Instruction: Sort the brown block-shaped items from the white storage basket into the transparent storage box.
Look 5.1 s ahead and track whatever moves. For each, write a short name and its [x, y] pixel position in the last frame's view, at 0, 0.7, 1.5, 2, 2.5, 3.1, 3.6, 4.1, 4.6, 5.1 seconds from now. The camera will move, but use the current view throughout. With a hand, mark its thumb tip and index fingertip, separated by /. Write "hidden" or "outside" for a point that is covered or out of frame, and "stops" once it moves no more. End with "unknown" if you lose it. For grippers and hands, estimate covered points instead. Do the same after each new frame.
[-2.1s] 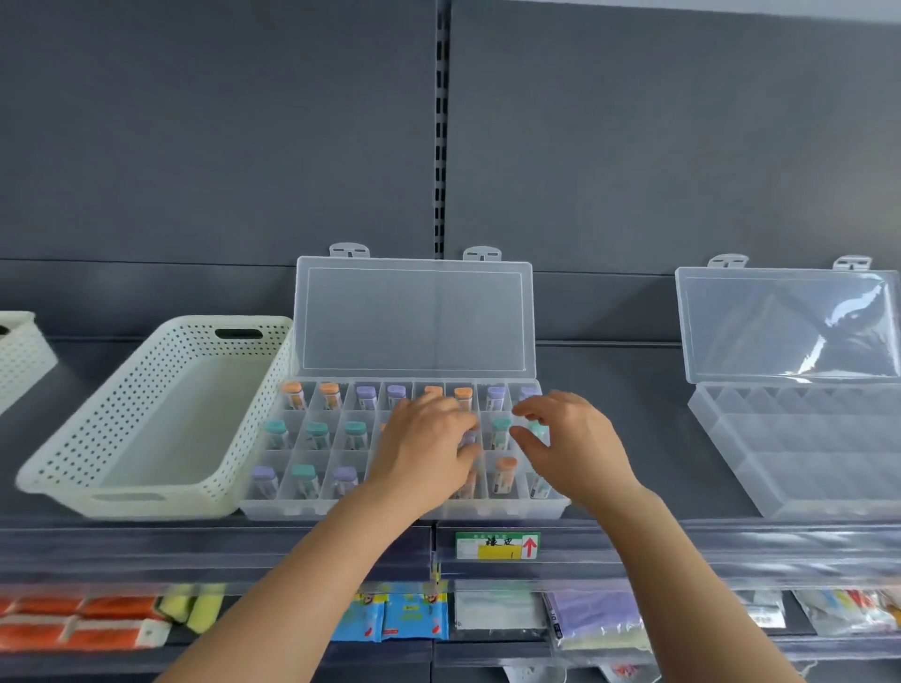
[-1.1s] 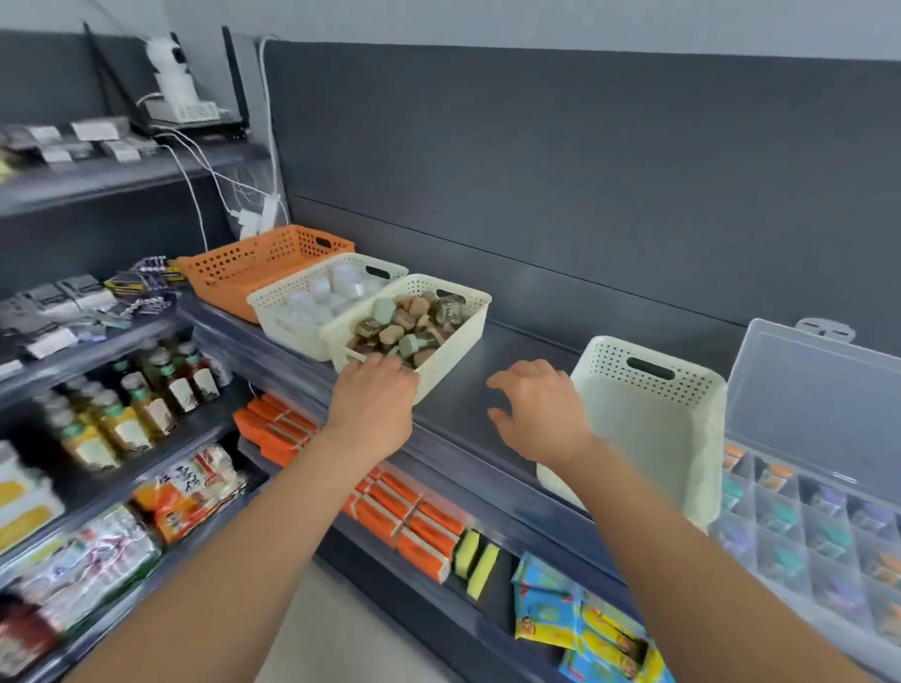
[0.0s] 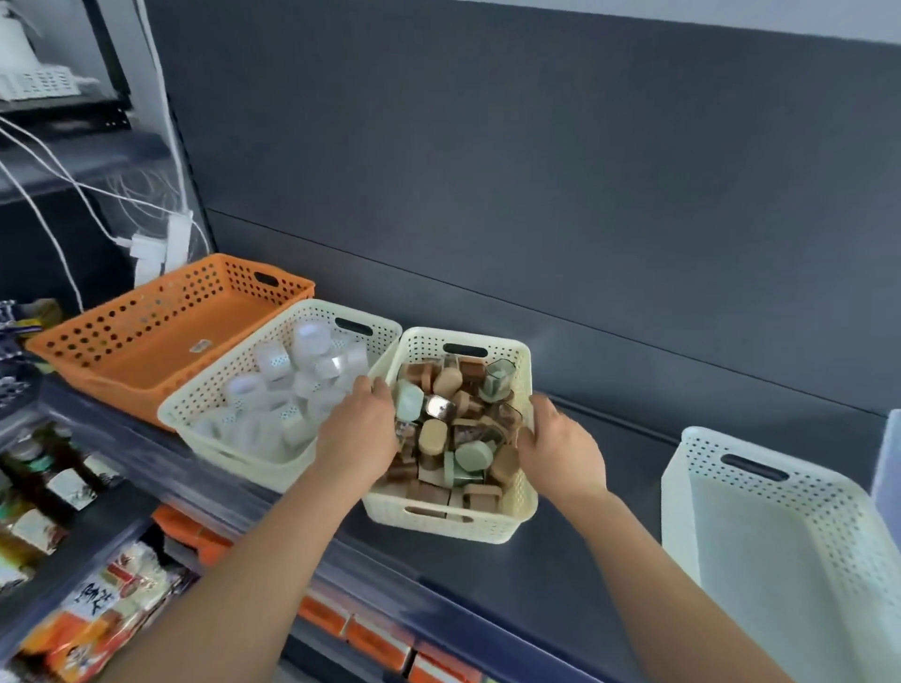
white perforated basket of brown blocks: [450, 434] [478, 433] outside outside outside outside outside outside outside outside
green block-shaped sharpener: [473, 455] [473, 455] [473, 455] [473, 455] [473, 455] [473, 455] [473, 455] [473, 455] [473, 455] outside
green block-shaped sharpener: [497, 380] [497, 380] [497, 380] [497, 380] [497, 380] [497, 380] [497, 380] [497, 380] outside outside
left hand: [385, 410]/[383, 372] [404, 385]/[410, 361] [816, 547]/[808, 523] outside outside outside outside outside outside outside
right hand: [526, 420]/[529, 409] [559, 435]/[553, 426] outside unknown

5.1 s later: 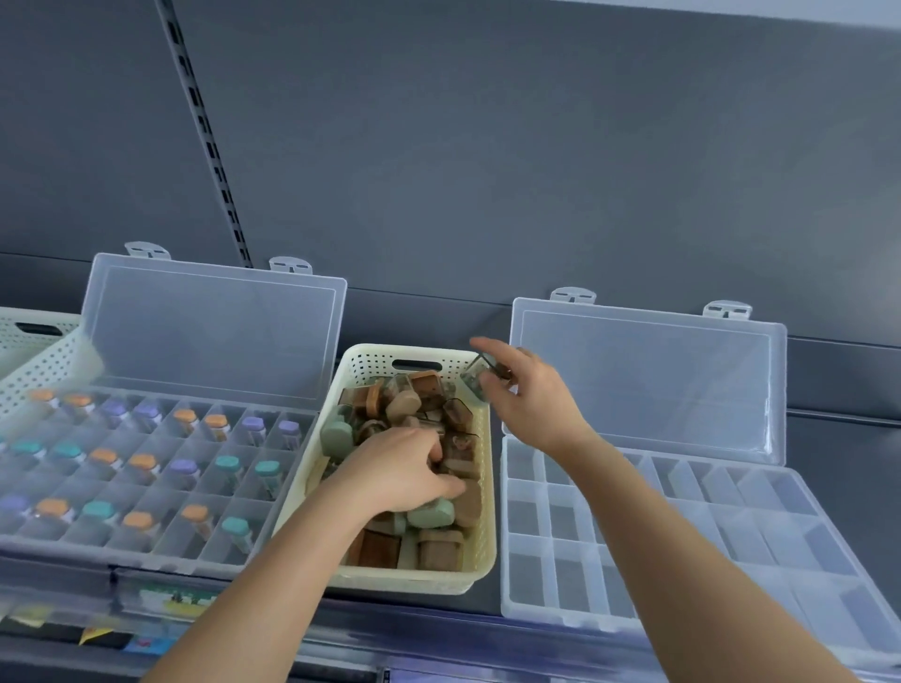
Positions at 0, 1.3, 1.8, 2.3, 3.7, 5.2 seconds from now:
green block-shaped sharpener: [431, 513] [524, 452] [520, 458] hidden [519, 461] [519, 461]
green block-shaped sharpener: [480, 377] [576, 460] [569, 461] hidden [561, 465] [561, 465]
green block-shaped sharpener: [336, 435] [336, 435] [336, 435] hidden [502, 416] [623, 470]
brown block-shaped sharpener: hidden hidden hidden hidden [563, 415] [668, 474]
left hand: [466, 476]/[444, 444] [563, 473]/[535, 423] [539, 461]/[540, 428] [403, 409]/[413, 388] [542, 453]/[510, 403] [621, 469]/[612, 437]
right hand: [484, 373]/[473, 338] [570, 470]/[568, 459] [558, 462]/[554, 449] [465, 450]/[461, 431] [543, 424]/[556, 382] [644, 474]/[631, 461]

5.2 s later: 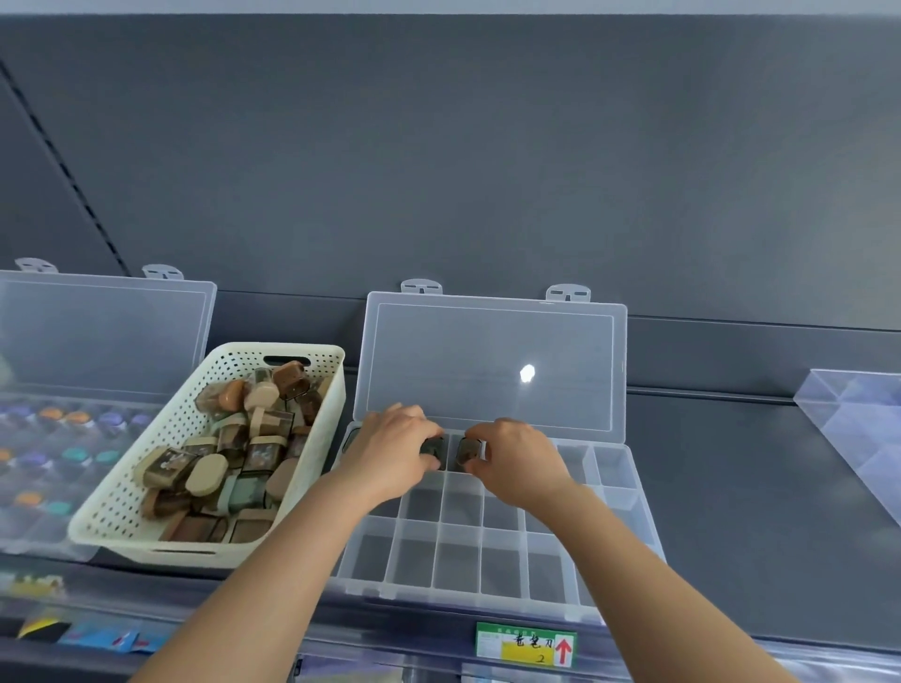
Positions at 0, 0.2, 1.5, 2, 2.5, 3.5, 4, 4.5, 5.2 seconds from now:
tan block-shaped sharpener: hidden hidden [96, 435] [177, 426] [460, 430] [513, 453] [508, 453] [433, 467] [433, 467]
brown block-shaped sharpener: hidden hidden [204, 427] [254, 405] [525, 411] [549, 447] [545, 454] [499, 467] [499, 467]
tan block-shaped sharpener: hidden hidden hidden hidden [173, 469] [173, 469] [173, 469] [173, 469] [163, 453]
left hand: [445, 450]/[448, 421] [443, 450]/[447, 418] [194, 450]/[198, 402] [314, 438]/[308, 382] [487, 443]/[491, 391] [511, 461]/[505, 445] [512, 456]/[506, 431] [444, 432]/[444, 404] [162, 471]/[206, 443]
right hand: [470, 454]/[467, 443] [475, 455]/[465, 444] [237, 434]/[261, 417] [300, 426]/[316, 385] [514, 430]/[523, 375] [535, 457]/[535, 423] [537, 457]/[536, 448] [467, 438]/[470, 410] [231, 490]/[243, 470]

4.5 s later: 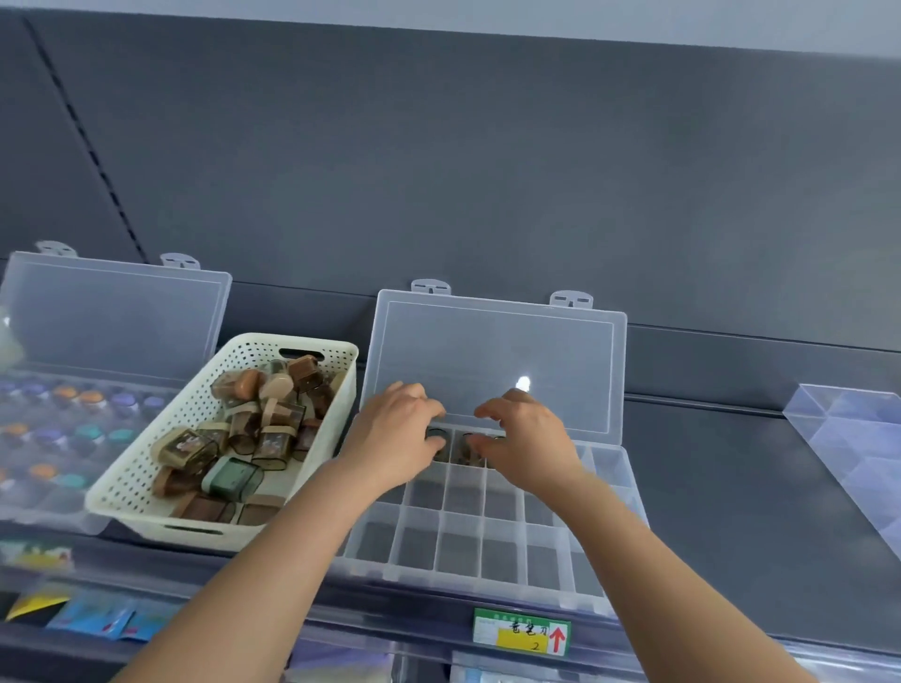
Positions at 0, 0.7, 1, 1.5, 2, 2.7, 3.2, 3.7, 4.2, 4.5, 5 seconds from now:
tan block-shaped sharpener: [186, 449] [186, 431] [187, 423] [187, 409] [322, 384] [572, 433] [585, 451] [579, 458] [558, 460] stops
green block-shaped sharpener: [232, 479] [232, 479] [232, 479] [240, 436] [362, 405] [615, 449] [613, 461] stops
brown block-shaped sharpener: hidden hidden hidden hidden hidden hidden hidden hidden [224, 511] [219, 506] [211, 498]
left hand: [448, 425]/[448, 399] [173, 451]/[215, 427] [186, 450]/[200, 422] [213, 418]/[208, 371] [340, 396]/[335, 347] [582, 450]/[576, 411] [585, 460]/[587, 437] [586, 461]/[577, 433] [525, 430]/[520, 404] [346, 432]/[362, 407] [216, 496]/[235, 469]
right hand: [469, 432]/[473, 406] [240, 472]/[251, 454] [224, 486]/[249, 459] [242, 451]/[249, 428] [354, 415]/[372, 386] [607, 454]/[618, 421] [612, 467]/[614, 455] [604, 460]/[608, 447] [550, 438]/[549, 403] [422, 441]/[412, 410] [267, 492]/[273, 477]

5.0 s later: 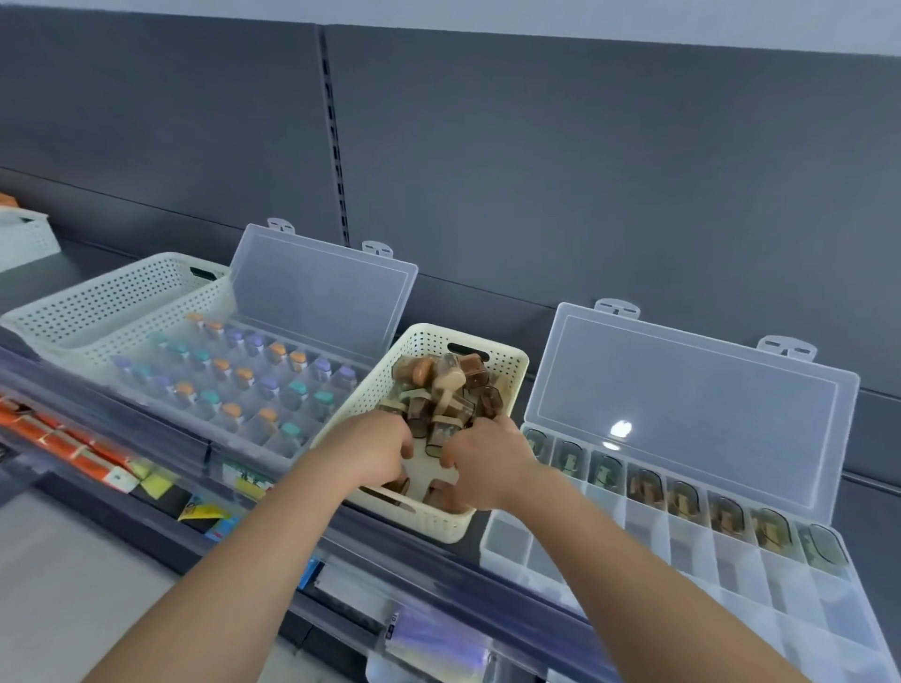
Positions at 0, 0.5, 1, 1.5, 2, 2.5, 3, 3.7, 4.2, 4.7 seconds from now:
brown block-shaped sharpener: [416, 474] [404, 465] [486, 425] [536, 440] [535, 457] [526, 475] [522, 486] stops
brown block-shaped sharpener: [443, 496] [431, 486] [527, 443] [578, 465] [568, 487] [563, 495] stops
tan block-shaped sharpener: hidden hidden hidden hidden hidden hidden hidden [417, 416] [420, 376] [537, 410]
brown block-shaped sharpener: hidden hidden hidden hidden hidden hidden hidden hidden [464, 385] [583, 419]
left hand: [401, 470]/[413, 448] [408, 490]/[398, 465] [497, 412]/[519, 393] [540, 449]/[552, 398] [552, 481]/[556, 428] [546, 502]/[548, 453] [543, 472]/[546, 439] [426, 437]/[420, 404] [446, 394]/[433, 361] [555, 441]/[567, 397]
right hand: [449, 479]/[449, 465] [446, 484]/[438, 464] [529, 425]/[520, 395] [563, 474]/[580, 430] [541, 501]/[563, 465] [548, 490]/[562, 472] [534, 466]/[548, 451] [452, 414]/[459, 398] [454, 395]/[464, 378] [579, 430]/[598, 395]

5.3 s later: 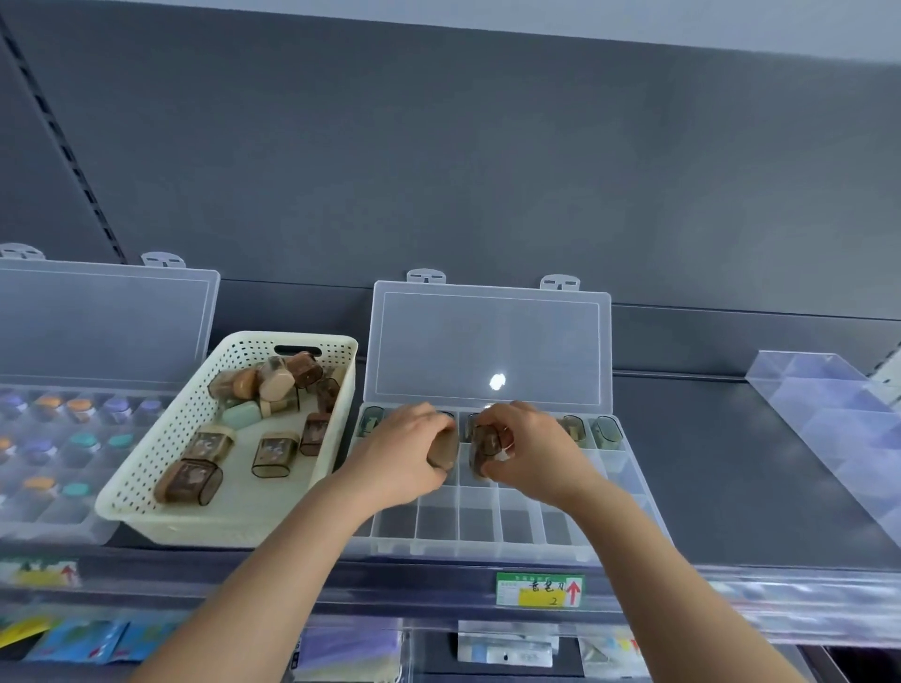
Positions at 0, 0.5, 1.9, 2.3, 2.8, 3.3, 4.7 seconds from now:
brown block-shaped sharpener: [487, 445] [482, 457] [474, 462] [472, 462] [470, 462] [470, 462] hidden
brown block-shaped sharpener: [189, 482] [189, 482] [189, 482] [189, 482] [202, 463] [215, 444] [519, 463]
tan block-shaped sharpener: [275, 453] [275, 453] [275, 453] [270, 458] [265, 463] [267, 436] [555, 466]
left hand: [449, 463]/[458, 417] [458, 459]/[456, 423] [459, 461]/[456, 427] [318, 415]/[325, 393] [183, 468]/[208, 462] [229, 462]/[224, 424] [523, 472]/[530, 431]
right hand: [483, 461]/[476, 423] [472, 469]/[468, 433] [457, 452]/[470, 437] [352, 424]/[352, 404] [287, 455]/[251, 447] [243, 449]/[256, 405] [549, 477]/[553, 456]

